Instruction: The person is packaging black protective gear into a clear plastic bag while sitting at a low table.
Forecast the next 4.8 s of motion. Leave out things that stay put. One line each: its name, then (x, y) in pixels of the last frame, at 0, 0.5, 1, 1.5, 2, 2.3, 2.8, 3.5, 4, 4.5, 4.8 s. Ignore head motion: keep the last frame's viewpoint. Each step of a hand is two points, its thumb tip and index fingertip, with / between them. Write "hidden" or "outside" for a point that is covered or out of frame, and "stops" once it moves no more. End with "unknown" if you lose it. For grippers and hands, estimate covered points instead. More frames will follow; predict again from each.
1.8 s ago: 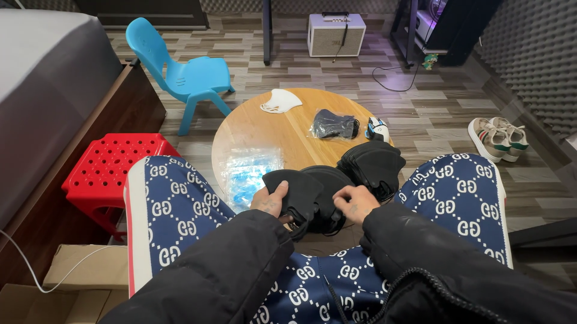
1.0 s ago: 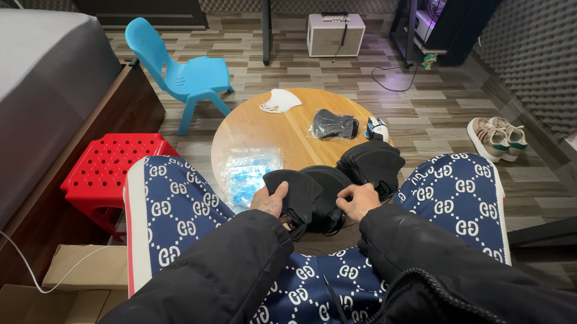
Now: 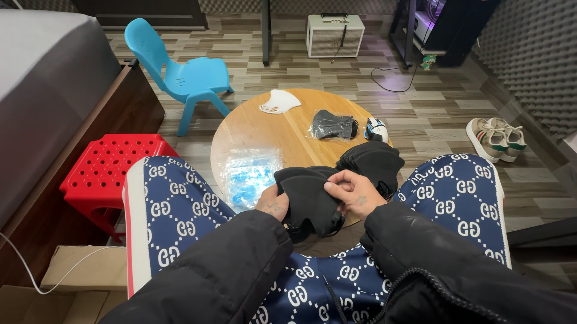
stack of black face masks: (303, 196) (310, 197) (313, 200) (314, 194) (313, 200) (307, 196) (298, 194) (298, 193) (287, 185) (306, 195) (310, 196)
left hand: (297, 181)/(287, 181) (300, 154)/(295, 174) (313, 180)/(304, 183) (285, 162)/(295, 159) (313, 163)/(301, 178) (305, 186)/(292, 189) (293, 183)/(278, 187) (294, 183)/(279, 186) (298, 182)/(285, 186) (307, 186)/(293, 182) (296, 156)/(292, 174)
right hand: (328, 187)/(330, 185) (333, 184)/(333, 184) (329, 179)/(326, 188) (333, 174)/(329, 181) (329, 176)/(325, 185) (329, 173)/(329, 183) (332, 203)/(333, 196) (346, 188)/(350, 178) (336, 185)/(331, 180) stops

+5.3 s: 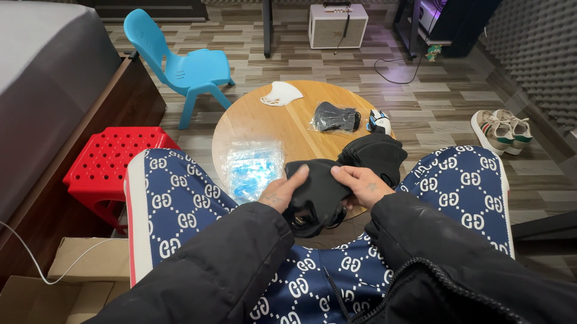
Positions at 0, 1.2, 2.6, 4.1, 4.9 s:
stack of black face masks: (316, 192) (302, 191) (290, 180) (315, 192) (328, 189)
left hand: (317, 169)/(308, 180) (295, 177)/(280, 186) (293, 172)/(276, 180) (308, 181)/(296, 180) (291, 220)/(277, 197)
right hand: (334, 170)/(331, 178) (337, 184)/(339, 186) (341, 175)/(336, 172) (328, 171)/(330, 172) (339, 173)/(346, 176)

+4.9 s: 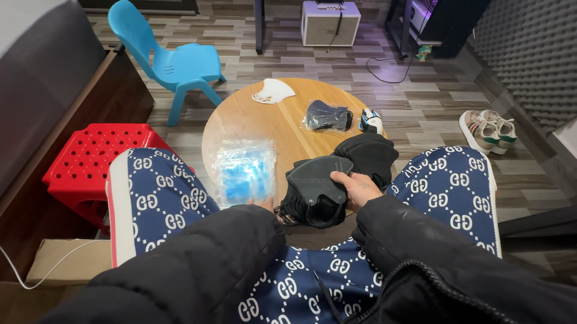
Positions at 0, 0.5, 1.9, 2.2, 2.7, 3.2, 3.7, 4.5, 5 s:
stack of black face masks: (320, 187) (321, 186) (323, 183) (325, 193) (348, 159) (345, 160) (327, 172) (317, 181) (304, 200)
clear plastic bag: (245, 173) (247, 173) (271, 181) (279, 189) (297, 205) (303, 207) (305, 198) stops
left hand: (283, 219)/(269, 195) (261, 190)/(237, 185) (278, 170)/(270, 171) (269, 163)/(265, 169) (297, 178)/(288, 176) (303, 179)/(298, 176) (312, 176)/(309, 171) (306, 178)/(301, 169) (315, 173)/(306, 136)
right hand: (330, 172)/(338, 174) (331, 173)/(337, 176) (335, 164)/(336, 170) (329, 174)/(342, 178) (355, 144)/(355, 140) (347, 146)/(340, 137) (326, 163)/(323, 157) (328, 173)/(317, 166) (314, 183)/(313, 181)

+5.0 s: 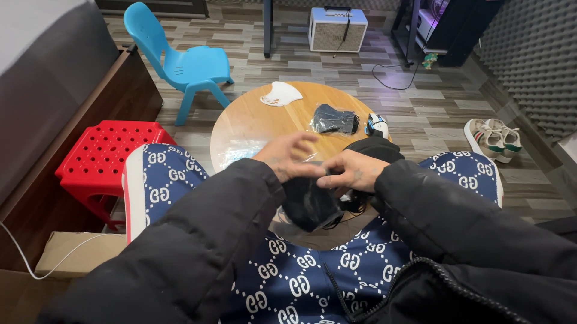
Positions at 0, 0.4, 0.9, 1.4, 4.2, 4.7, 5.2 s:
stack of black face masks: (311, 200) (318, 175) (303, 169) (306, 160) hidden hidden hidden
clear plastic bag: (309, 196) (314, 175) (303, 169) (305, 160) hidden hidden hidden
left hand: (324, 174)/(315, 137) (301, 165)/(293, 163) (292, 158)/(281, 158) (294, 153)/(286, 158) (305, 191)/(296, 191) (304, 193)/(296, 193) (297, 195)/(295, 195)
right hand: (322, 184)/(321, 182) (336, 168)/(336, 165) (341, 161)/(342, 161) (315, 175)/(314, 185) unknown

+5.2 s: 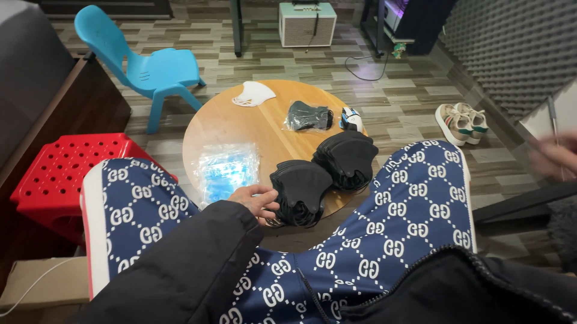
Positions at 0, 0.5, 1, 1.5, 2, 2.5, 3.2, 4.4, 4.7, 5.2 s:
stack of black face masks: hidden hidden hidden (303, 184) (312, 175) (295, 188) (274, 191) (271, 193) (264, 185) (279, 189)
left hand: (274, 193)/(273, 193) (276, 202)/(273, 200) (278, 203)/(275, 202) (278, 202)/(276, 201) (278, 198)/(276, 197) (295, 174)/(283, 173) (266, 177)/(252, 181) (268, 179)/(250, 177) (259, 173)/(244, 180) (269, 173)/(263, 183)
right hand: (530, 138)/(519, 130) (326, 175)/(325, 169) (317, 203)/(314, 189) (326, 180)/(325, 173) (332, 170)/(335, 167) (316, 172)/(314, 166) (319, 191)/(316, 182) (335, 171)/(333, 166) (340, 160)/(339, 158) (304, 178)/(307, 173)

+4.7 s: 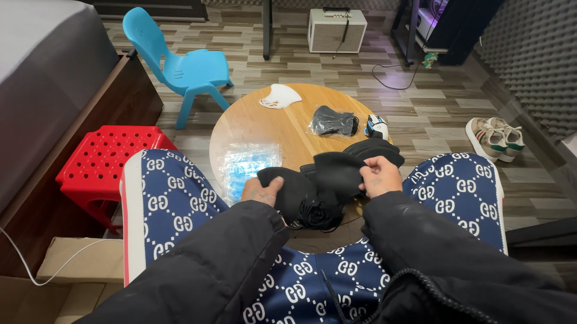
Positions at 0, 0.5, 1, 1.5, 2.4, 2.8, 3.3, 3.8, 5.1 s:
stack of black face masks: (287, 189) (301, 194) (309, 195) (316, 192) (308, 199) (293, 196) (293, 196) (278, 186) (309, 198)
left hand: (283, 176)/(268, 182) (292, 178)/(285, 187) (305, 170)/(294, 182) (289, 160)/(299, 161) (305, 183)/(297, 190) (287, 180)/(280, 187) (288, 180)/(278, 186) (272, 170)/(263, 179) (305, 175)/(294, 183)
right hand: (365, 170)/(363, 168) (329, 185)/(330, 180) (328, 180)/(325, 186) (329, 179)/(324, 180) (327, 183)/(324, 186) (337, 204)/(338, 197) (345, 196)/(345, 191) (351, 186)/(349, 183) (328, 182)/(324, 188)

